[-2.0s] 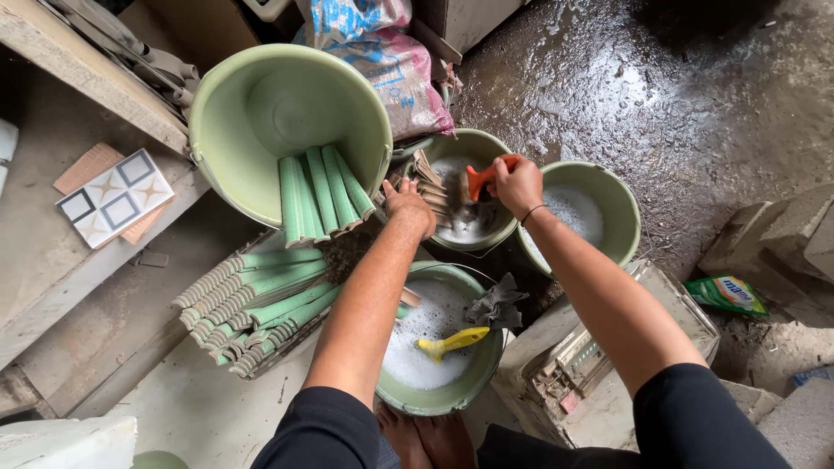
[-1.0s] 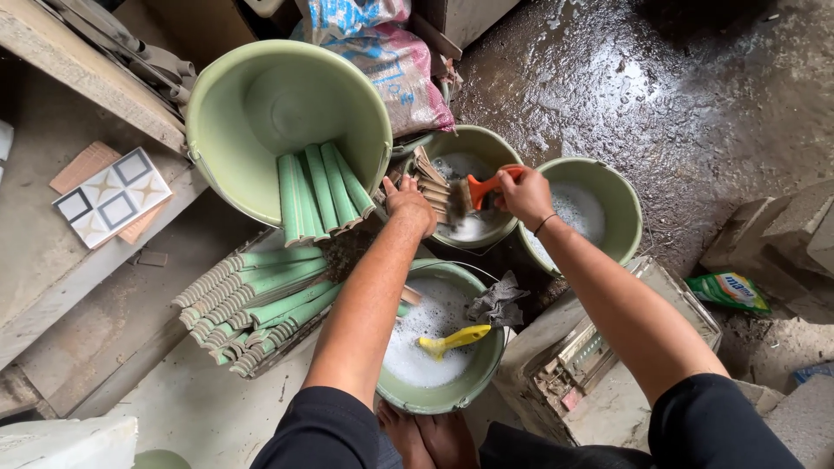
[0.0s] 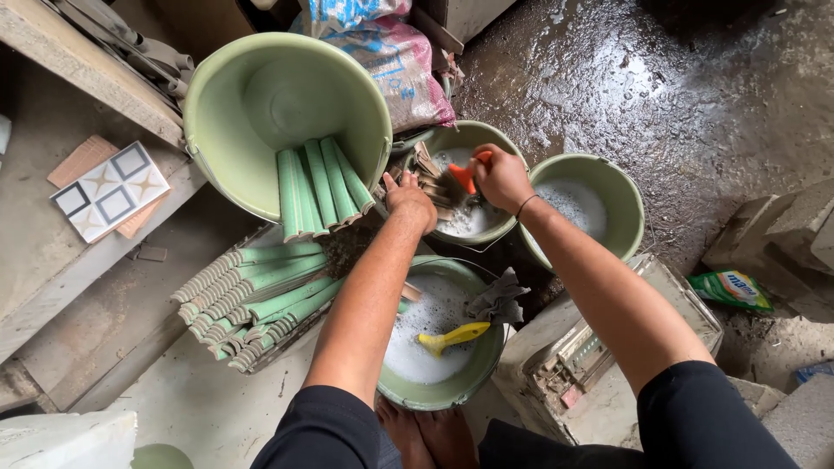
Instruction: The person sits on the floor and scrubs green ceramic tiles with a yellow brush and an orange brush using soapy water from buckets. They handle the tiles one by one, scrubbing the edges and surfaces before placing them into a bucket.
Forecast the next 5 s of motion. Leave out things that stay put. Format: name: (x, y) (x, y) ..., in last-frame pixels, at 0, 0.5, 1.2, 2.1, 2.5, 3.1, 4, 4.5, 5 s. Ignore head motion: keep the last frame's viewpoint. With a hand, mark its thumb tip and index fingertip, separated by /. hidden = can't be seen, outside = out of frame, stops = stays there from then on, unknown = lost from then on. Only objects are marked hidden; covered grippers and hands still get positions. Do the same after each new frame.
orange-handled paintbrush: (465, 175) (468, 162) (477, 181) (499, 154) (486, 163) (488, 181) (476, 172) (480, 179) (482, 184)
left hand: (421, 206)/(418, 195) (423, 210)/(420, 199) (426, 160)/(427, 147) (462, 169)/(457, 180) (442, 168)/(435, 179) (440, 163)/(434, 182) (426, 183)/(424, 170) (421, 176)/(429, 177) (420, 173)/(428, 171)
right hand: (472, 161)/(471, 153) (486, 157)/(481, 147) (474, 191)/(478, 182) (500, 141)/(502, 140) (481, 153)/(483, 152) (480, 179)/(484, 174) (474, 181)/(473, 167) (481, 185)/(481, 176) (485, 191)/(485, 182)

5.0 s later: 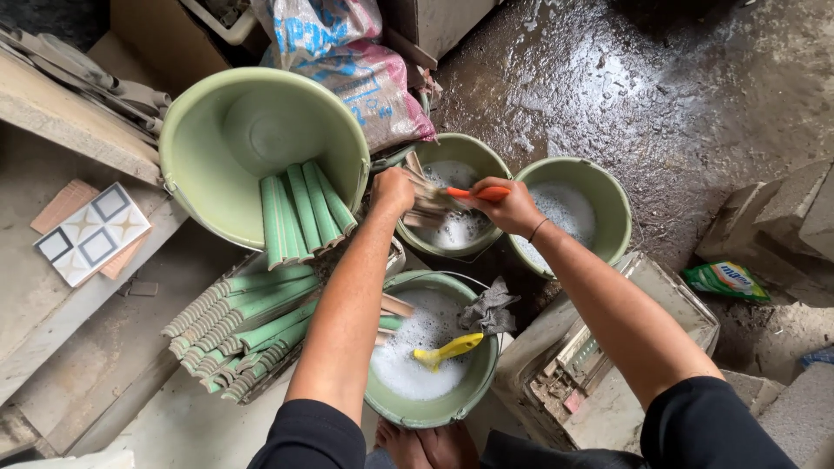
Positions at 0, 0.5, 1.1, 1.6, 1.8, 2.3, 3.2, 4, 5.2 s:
orange-handled paintbrush: (467, 194) (466, 191) (462, 194) (464, 156) (476, 143) (472, 192) (480, 207) (478, 184) (468, 186)
left hand: (405, 187)/(413, 185) (402, 159)/(405, 164) (415, 163)/(412, 155) (425, 176)/(418, 149) (428, 175)/(425, 152) (399, 166)/(396, 149) (395, 155)/(398, 143) (406, 167)/(407, 150) (406, 163)/(407, 144)
right hand: (470, 201)/(469, 192) (465, 199)/(465, 187) (466, 196)/(465, 188) (472, 155)/(475, 149) (485, 145)/(490, 143) (476, 199)/(475, 197) (486, 214)/(485, 210) (480, 192)/(481, 186) (470, 196)/(473, 193)

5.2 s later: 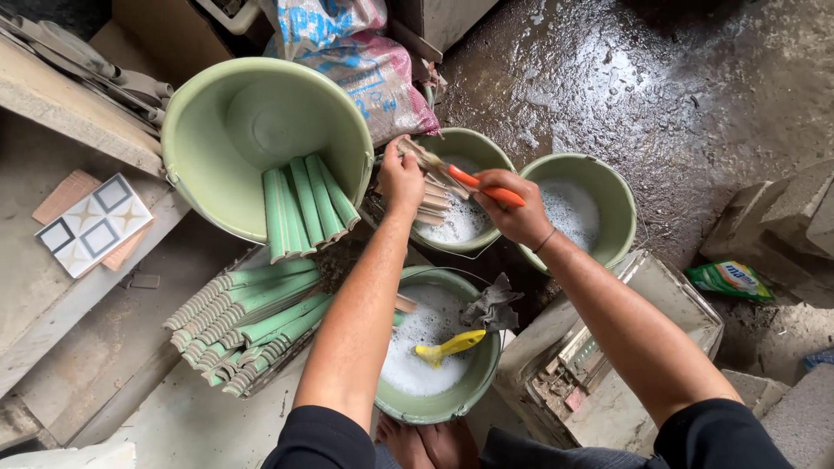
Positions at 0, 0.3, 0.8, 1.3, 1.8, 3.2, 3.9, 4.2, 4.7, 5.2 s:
orange-handled paintbrush: (472, 181) (495, 183) (497, 187) (499, 182) (500, 186) (493, 160) (504, 161) (499, 162) (517, 160) (507, 156)
green ceramic trim tile with tan back: (434, 167) (433, 164) (433, 165) (429, 169) (427, 167) (439, 165) (453, 164) (441, 160) (461, 170) (455, 174)
left hand: (409, 157)/(409, 137) (405, 155)/(407, 135) (408, 153)/(409, 139) (417, 159)/(413, 147) (416, 148)/(409, 138) (454, 172)/(455, 166) (467, 165)/(475, 156) (450, 160)/(453, 151) (427, 160)/(399, 160) (442, 163)/(431, 160)
right hand: (473, 191)/(476, 188) (497, 190)/(497, 185) (505, 192)/(505, 187) (501, 189)/(500, 179) (502, 186)/(505, 178) (496, 171)/(498, 170) (512, 174)/(518, 174) (505, 176)/(509, 177) (522, 170)/(524, 168) (511, 166)/(515, 163)

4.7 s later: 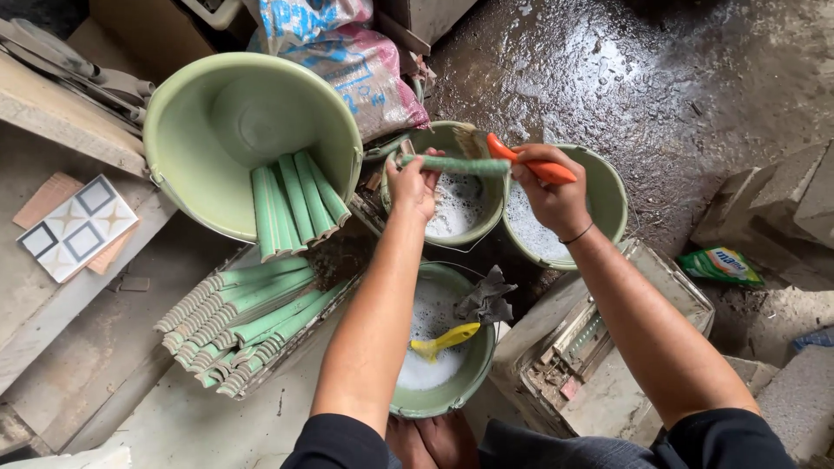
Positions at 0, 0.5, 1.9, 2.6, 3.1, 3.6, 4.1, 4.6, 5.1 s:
orange-handled paintbrush: (508, 154) (497, 150) (507, 168) (526, 176) (507, 180) (522, 181) (515, 176) (495, 191) (474, 193)
green ceramic trim tile with tan back: (453, 165) (448, 169) (433, 177) (435, 171) (428, 169) (431, 175) (427, 171) (415, 155) (387, 331)
left hand: (419, 156)/(391, 157) (434, 159)/(423, 156) (420, 167)/(414, 166) (423, 163)/(417, 162) (422, 162)/(415, 162) (412, 164)/(387, 153) (422, 162)/(386, 135) (412, 146)/(408, 130) (399, 340)/(405, 328)
right hand: (514, 164)/(515, 162) (502, 160)/(506, 157) (512, 180)/(521, 181) (528, 186)/(537, 188) (515, 195)/(523, 197) (529, 188)/(535, 191) (521, 179)/(526, 178) (505, 199)/(506, 198) (479, 200)/(479, 195)

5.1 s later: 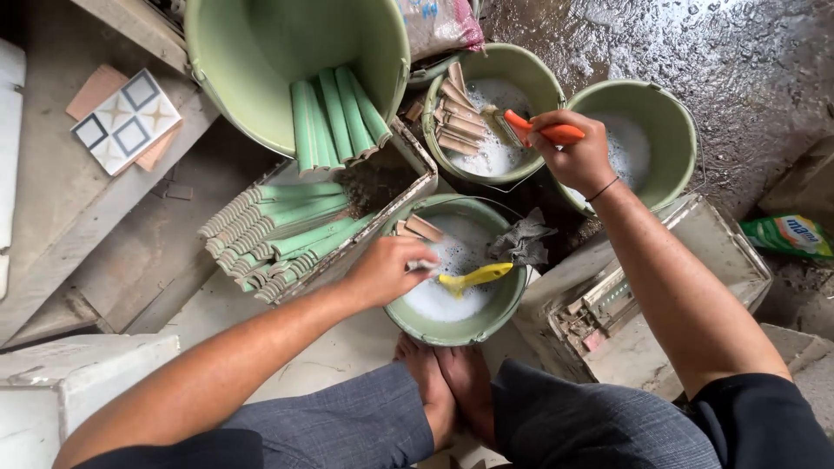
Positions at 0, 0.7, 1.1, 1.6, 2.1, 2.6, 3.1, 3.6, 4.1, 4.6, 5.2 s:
orange-handled paintbrush: (528, 128) (531, 135) (537, 134) (542, 126) (516, 116) (530, 95) (540, 102) (518, 103) (520, 103) (516, 98) (547, 107)
green ceramic trim tile with tan back: (420, 264) (393, 262) (400, 255) (430, 178) (473, 128) (482, 115) (487, 115) (488, 122) (490, 124) (485, 121) (482, 100)
left hand: (431, 274)/(438, 263) (379, 264)/(375, 262) (392, 252)/(400, 252) (394, 150)/(403, 140) (470, 108)/(479, 97) (455, 90)/(470, 68) (485, 108)/(477, 55) (491, 120)/(477, 60) (500, 109)/(474, 66) (491, 109)/(470, 58) (447, 75)/(451, 61)
right hand: (531, 136)/(532, 130) (536, 140)/(537, 134) (540, 138)/(543, 133) (550, 129)/(551, 119) (514, 116)/(514, 109) (543, 98)/(544, 99) (546, 114)/(549, 108) (538, 113)/(526, 104) (539, 107)/(521, 103) (534, 106)/(521, 95) (560, 122)/(560, 109)

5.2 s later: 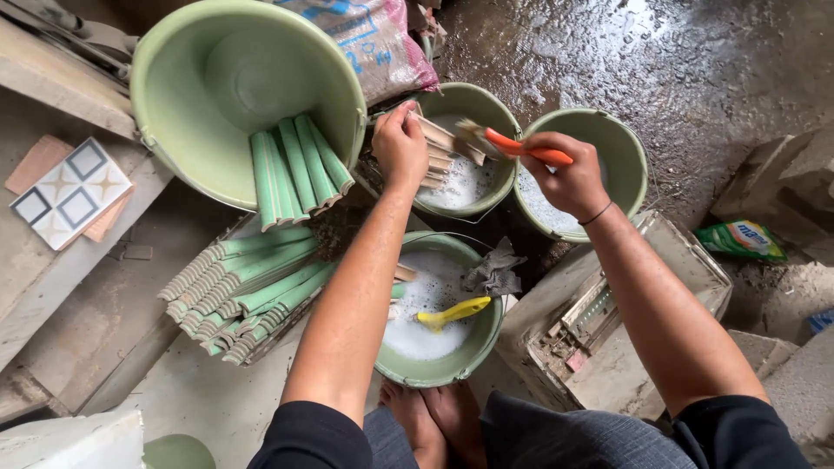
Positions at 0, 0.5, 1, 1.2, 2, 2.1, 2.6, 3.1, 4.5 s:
orange-handled paintbrush: (508, 145) (515, 140) (521, 153) (506, 127) (515, 103) (531, 103) (542, 131) (501, 154) (483, 182)
green ceramic trim tile with tan back: (446, 138) (448, 129) (460, 106) (469, 111) (475, 135) (464, 138) (456, 140) (386, 244) (377, 319)
left hand: (410, 117)/(412, 103) (416, 112)/(421, 94) (397, 102)/(400, 81) (401, 129)/(401, 114) (475, 146)/(481, 137) (467, 150)/(471, 143) (465, 144)/(467, 134) (411, 252)/(412, 237) (359, 300)/(359, 308)
right hand: (522, 157)/(521, 146) (528, 153)/(529, 147) (545, 126)/(539, 123) (539, 102)/(536, 92) (517, 119)/(524, 109) (540, 116)/(547, 112) (546, 139)/(561, 139) (509, 152)/(514, 144) (486, 184)/(485, 171)

